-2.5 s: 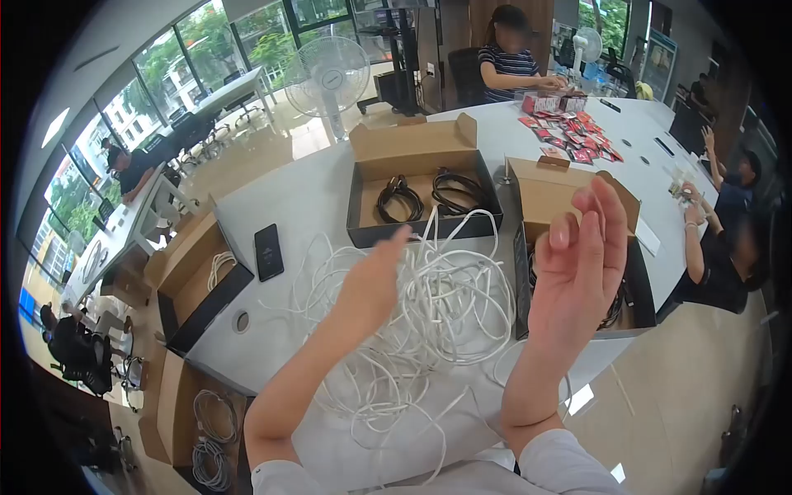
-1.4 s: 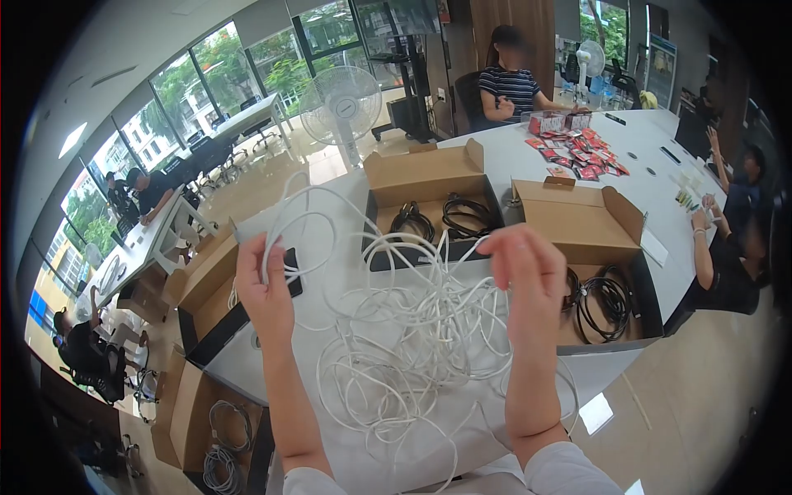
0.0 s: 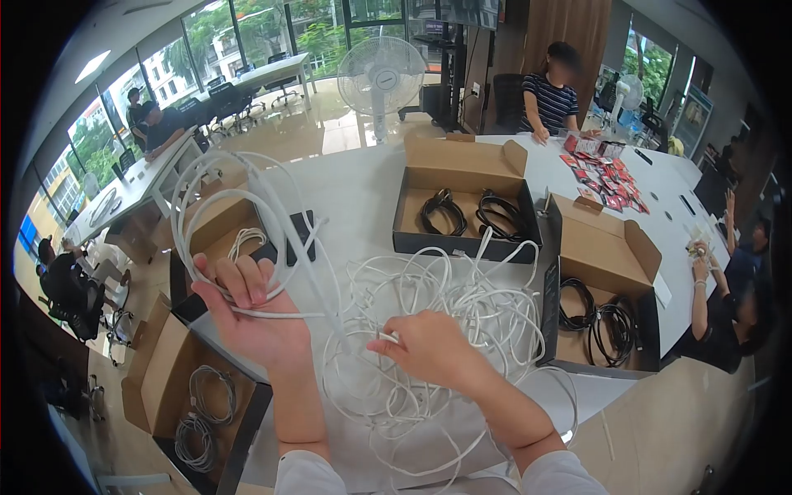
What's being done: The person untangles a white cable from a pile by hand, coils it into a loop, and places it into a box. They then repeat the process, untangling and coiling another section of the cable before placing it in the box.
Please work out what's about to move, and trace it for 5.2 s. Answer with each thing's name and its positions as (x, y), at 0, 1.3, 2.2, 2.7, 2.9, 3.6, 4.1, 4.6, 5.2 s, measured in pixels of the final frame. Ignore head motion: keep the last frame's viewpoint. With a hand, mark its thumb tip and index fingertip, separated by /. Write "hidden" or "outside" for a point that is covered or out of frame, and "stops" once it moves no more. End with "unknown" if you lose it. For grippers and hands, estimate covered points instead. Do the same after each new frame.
white cable: (254, 229) (330, 229) (539, 284) (564, 244) (553, 239) (441, 247) (420, 214) (428, 207) (407, 247)
left hand: (190, 286)/(203, 253) (223, 298)/(254, 318) (399, 307)/(398, 281) (368, 307)/(396, 284) (377, 287)/(395, 270) (372, 251)/(378, 243) (302, 236)/(314, 224) (273, 223)/(284, 208) (274, 219)/(288, 205)
right hand: (383, 343)/(394, 332) (462, 270)/(468, 284) (621, 256)/(555, 252) (670, 291)/(650, 241) (675, 294)/(662, 241) (448, 311)/(455, 242) (506, 248)/(498, 233) (622, 242)/(619, 238) (575, 222)/(560, 211)

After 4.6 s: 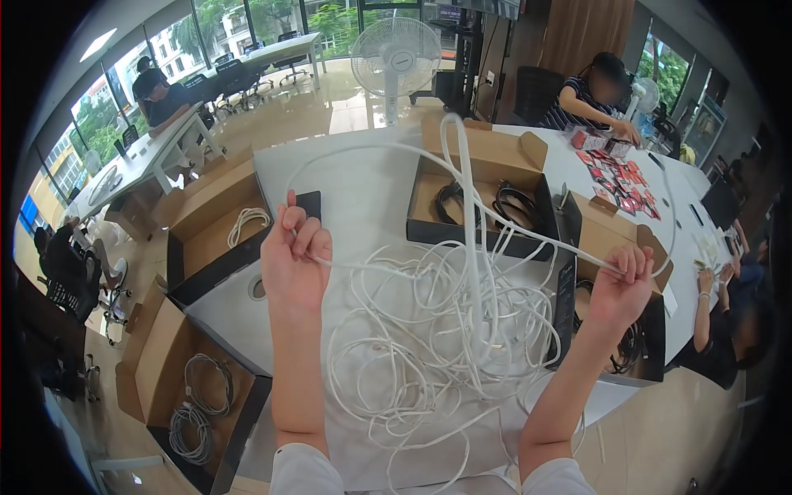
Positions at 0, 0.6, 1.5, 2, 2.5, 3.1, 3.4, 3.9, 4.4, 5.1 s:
white cable: (460, 198) (436, 242) (505, 241) (495, 208) (476, 211) (482, 222) (396, 252) (373, 193) (534, 238) (439, 200)
left hand: (281, 206)/(295, 189) (283, 202)/(301, 187) (441, 333)/(461, 305) (423, 291)/(437, 264) (308, 226)/(348, 203) (232, 267)/(291, 205) (312, 248)/(345, 249) (303, 257)/(358, 277) (464, 355)/(465, 346) (316, 225)/(239, 209)
right hand: (648, 252)/(647, 247) (608, 227)/(593, 214) (568, 228)/(556, 211) (571, 248)/(562, 220) (559, 289)/(534, 273) (547, 236)/(548, 212) (468, 311)/(465, 256) (505, 308)/(479, 305) (652, 261)/(642, 230) (647, 257)/(636, 232)

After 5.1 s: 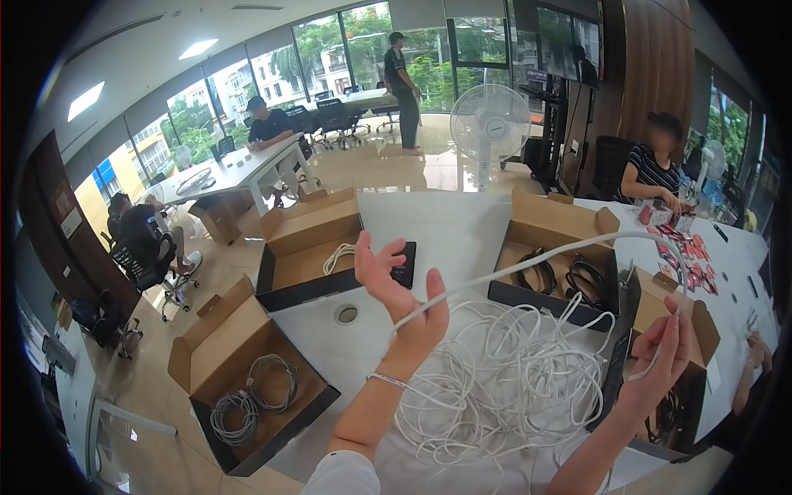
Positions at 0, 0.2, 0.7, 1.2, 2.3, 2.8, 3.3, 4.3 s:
white cable: (526, 264) (514, 268) (528, 278) (564, 303) (626, 322) (591, 307) (567, 326) (618, 312)
left hand: (436, 268)/(381, 245) (401, 275)/(425, 245) (450, 353)/(495, 289) (510, 369)/(539, 309) (522, 383)/(546, 363) (540, 335)/(541, 294) (521, 320)/(531, 304) (530, 401)/(565, 376)
right hand: (676, 319)/(670, 299) (673, 313)/(669, 295) (648, 314)/(639, 305) (560, 331)/(549, 319) (700, 325)/(702, 298) (560, 318)/(550, 309) (528, 332)/(524, 321) (681, 313)/(688, 295)

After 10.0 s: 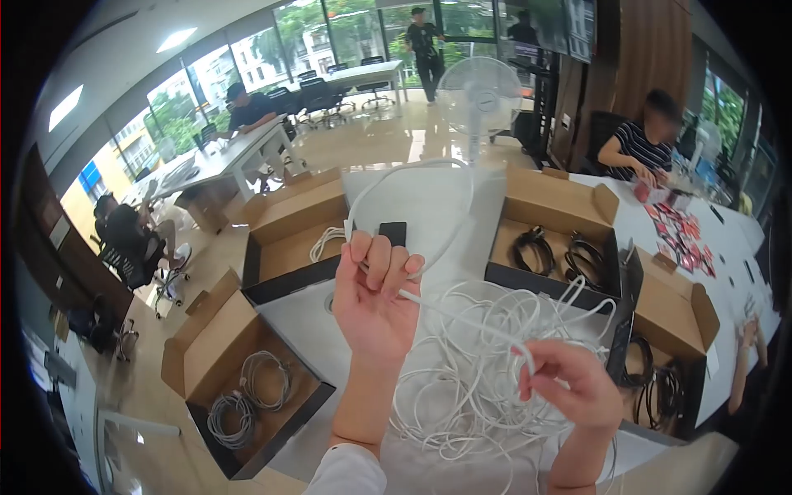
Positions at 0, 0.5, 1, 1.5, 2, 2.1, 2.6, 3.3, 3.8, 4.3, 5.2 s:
white cable: (421, 254) (417, 276) (498, 296) (553, 304) (567, 287) (563, 284) (550, 292) (530, 314) (545, 309) (544, 324) (518, 330)
left hand: (347, 244)/(360, 265) (348, 242)/(359, 252) (417, 253)/(439, 262) (494, 270)/(509, 292) (525, 288)/(520, 306) (524, 285)/(520, 304) (519, 275)/(514, 282) (493, 286)/(498, 276) (513, 286)/(527, 303) (510, 302)/(498, 339) (482, 301)/(469, 344)
right hand: (532, 385)/(519, 351) (478, 415)/(474, 407) (578, 312)/(560, 319) (595, 303)/(600, 263) (607, 294)/(592, 267) (604, 294)/(590, 266) (589, 308)/(577, 274) (579, 330)/(563, 296) (594, 318)/(575, 291) (590, 319)/(567, 301) (562, 320)/(538, 308)

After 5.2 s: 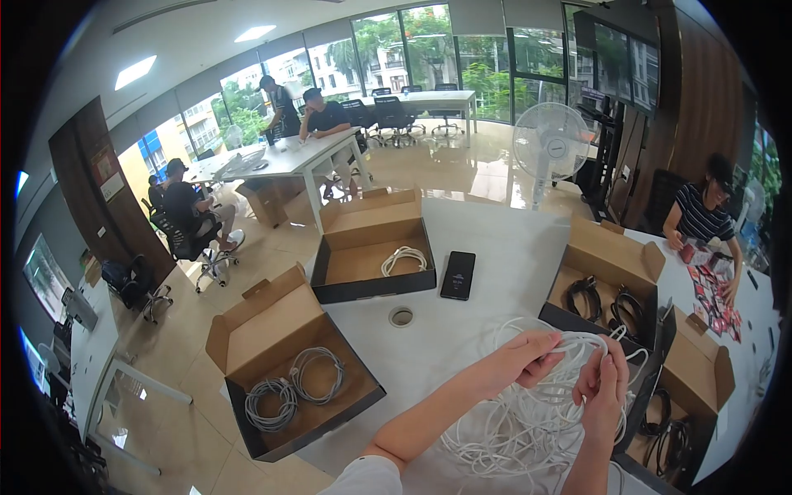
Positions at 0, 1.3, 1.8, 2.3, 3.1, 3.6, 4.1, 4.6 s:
white cable: (577, 356) (540, 354) (539, 353) (529, 343) (522, 336) (422, 280) (449, 289) (538, 343)
left hand: (556, 329)/(539, 362) (519, 334)/(506, 363) (514, 329)/(506, 356) (501, 318)/(496, 346) (493, 308)/(488, 336) (382, 275)/(394, 292) (399, 288)/(411, 303) (497, 316)/(500, 337)
right hand: (610, 353)/(592, 342) (572, 353)/(551, 348) (552, 366)/(550, 342) (546, 368)/(546, 341) (542, 367)/(534, 352) (556, 360)/(555, 336) (530, 386)/(516, 369) (584, 347)/(580, 336)

